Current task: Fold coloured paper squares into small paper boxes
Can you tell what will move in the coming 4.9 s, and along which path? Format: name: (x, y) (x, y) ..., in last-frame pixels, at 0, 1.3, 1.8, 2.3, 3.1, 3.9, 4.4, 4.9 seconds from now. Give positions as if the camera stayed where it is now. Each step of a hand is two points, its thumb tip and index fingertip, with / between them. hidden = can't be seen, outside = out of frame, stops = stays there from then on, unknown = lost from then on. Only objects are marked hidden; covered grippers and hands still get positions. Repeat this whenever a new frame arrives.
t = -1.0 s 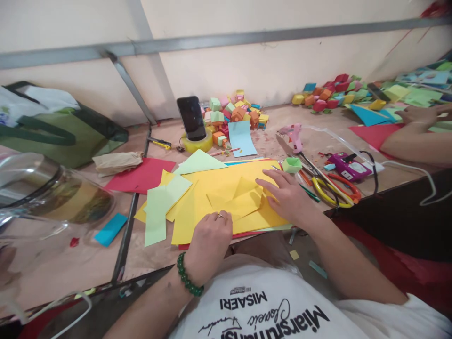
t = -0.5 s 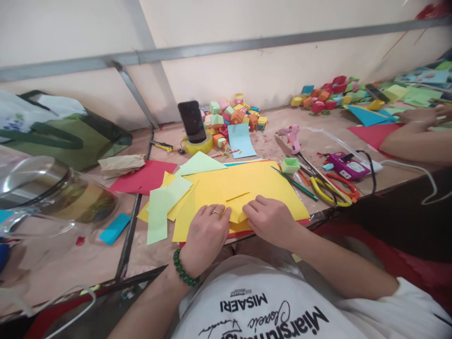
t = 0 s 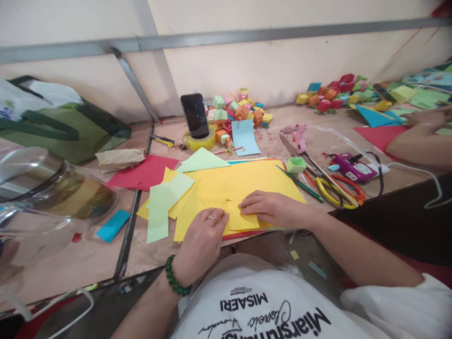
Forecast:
folded yellow paper: (232, 211) (223, 209) stops
left hand: (218, 226)/(230, 219) (217, 234)/(229, 224) (218, 234)/(228, 226) (217, 234)/(229, 225) (217, 234)/(229, 225) (221, 234)/(228, 236) (224, 232)/(234, 226) (224, 231)/(238, 215)
right hand: (255, 212)/(240, 218) (236, 203)/(240, 205) (236, 203)/(239, 205) (237, 203)/(239, 204) (241, 201)/(250, 203) (237, 202)/(244, 203) (237, 203)/(244, 202) (243, 198)/(247, 199)

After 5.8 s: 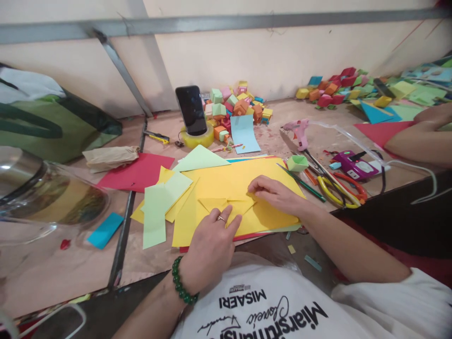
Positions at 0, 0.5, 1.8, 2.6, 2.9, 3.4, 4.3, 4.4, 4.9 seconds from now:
folded yellow paper: (227, 206) (234, 207) (236, 208) (232, 207) (231, 210) (226, 211) stops
left hand: (226, 233)/(238, 219) (231, 213)/(232, 189) (243, 224)/(245, 213) (251, 250)/(242, 224) (248, 254)/(239, 229) (237, 242)/(234, 236) (225, 248)/(231, 239) (225, 249)/(231, 240) (227, 253)/(231, 231)
right hand: (255, 193)/(249, 195) (248, 204)/(253, 208) (249, 206)/(257, 209) (265, 212)/(258, 214) (253, 220)/(250, 221) (236, 224)/(246, 213) (249, 212)/(256, 200) (251, 211)/(253, 197) (253, 212)/(242, 207)

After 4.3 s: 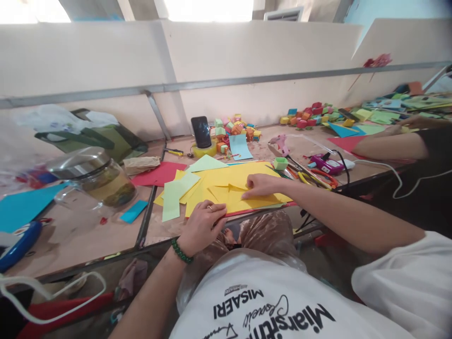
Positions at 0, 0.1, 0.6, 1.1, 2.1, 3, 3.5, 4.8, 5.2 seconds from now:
folded yellow paper: (228, 196) (229, 196) (227, 197) (210, 144) (213, 157) stops
left hand: (225, 218)/(230, 214) (225, 218)/(230, 214) (227, 220)/(230, 206) (205, 158)/(194, 143) (205, 157)/(199, 150) (204, 157)/(202, 152) (211, 161)/(210, 155) (211, 161)/(211, 163) (211, 162)/(213, 162)
right hand: (244, 197)/(250, 190) (246, 197)/(248, 189) (248, 197)/(239, 195) (232, 142)/(223, 136) (218, 159)/(216, 164) (219, 155)/(216, 158) (217, 157)/(221, 158) (217, 162)/(216, 160) (218, 162)/(217, 164)

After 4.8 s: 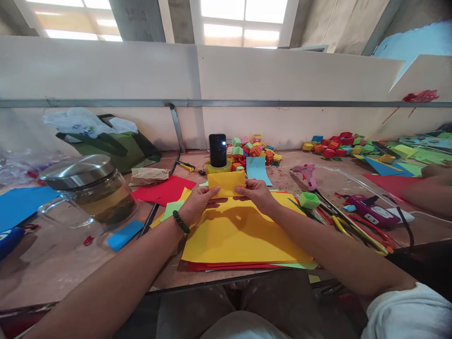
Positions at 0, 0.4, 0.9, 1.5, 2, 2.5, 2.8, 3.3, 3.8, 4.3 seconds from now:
folded yellow paper: (227, 184) (228, 185) (228, 184) (228, 183) (235, 176) (230, 181) (227, 181) (226, 180) (226, 182) (227, 189)
left hand: (225, 187)/(225, 187) (226, 188)/(228, 187) (227, 189)/(228, 189) (227, 189)/(226, 188) (224, 186)/(215, 187) (223, 185)/(219, 183) (226, 187)/(224, 190) (224, 186)/(221, 191) (223, 188)/(222, 187) (218, 186)/(220, 192)
right hand: (233, 189)/(232, 185) (234, 190)/(231, 189) (234, 190)/(232, 188) (234, 188)/(233, 187) (240, 181)/(238, 179) (236, 186)/(233, 185) (235, 184)/(236, 190) (234, 186)/(233, 186) (233, 191)/(232, 186) (241, 193)/(232, 186)

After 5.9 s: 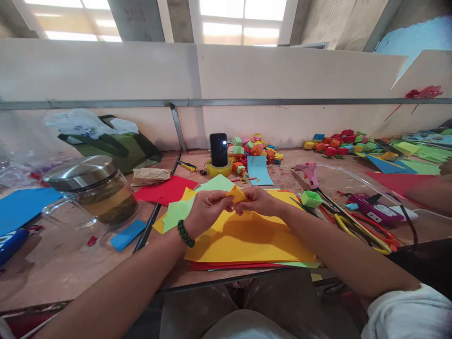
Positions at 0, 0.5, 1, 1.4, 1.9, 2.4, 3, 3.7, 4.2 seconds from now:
folded yellow paper: (237, 195) (238, 197) (239, 195) (238, 196) (231, 197) (231, 202) stops
left hand: (238, 198)/(236, 204) (233, 198)/(235, 206) (240, 202)/(239, 201) (239, 200)/(238, 203) (231, 194)/(220, 202) (234, 210)/(231, 212) (239, 213)/(237, 215) (242, 213)/(236, 217) (245, 208)/(240, 213)
right hand: (234, 209)/(237, 211) (230, 212)/(235, 206) (231, 208)/(233, 209) (229, 208)/(234, 208) (232, 211)/(233, 198) (240, 197)/(240, 187) (240, 201)/(241, 200) (237, 195)/(244, 201) (237, 187)/(240, 197)

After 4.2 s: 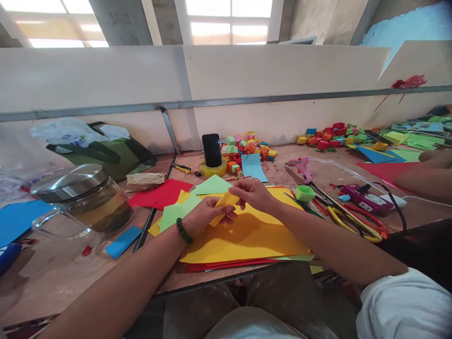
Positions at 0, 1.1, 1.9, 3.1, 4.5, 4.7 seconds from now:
folded yellow paper: (225, 206) (223, 209) (223, 215) (230, 192) (227, 195) (232, 191)
left hand: (238, 207)/(234, 213) (236, 202)/(239, 209) (234, 202)/(229, 218) (225, 195)/(222, 181) (234, 199)/(231, 196) (234, 195)/(237, 191)
right hand: (229, 187)/(234, 197) (226, 201)/(237, 202) (228, 190)/(236, 198) (234, 191)/(231, 187) (230, 190)/(236, 195) (232, 192)/(228, 196)

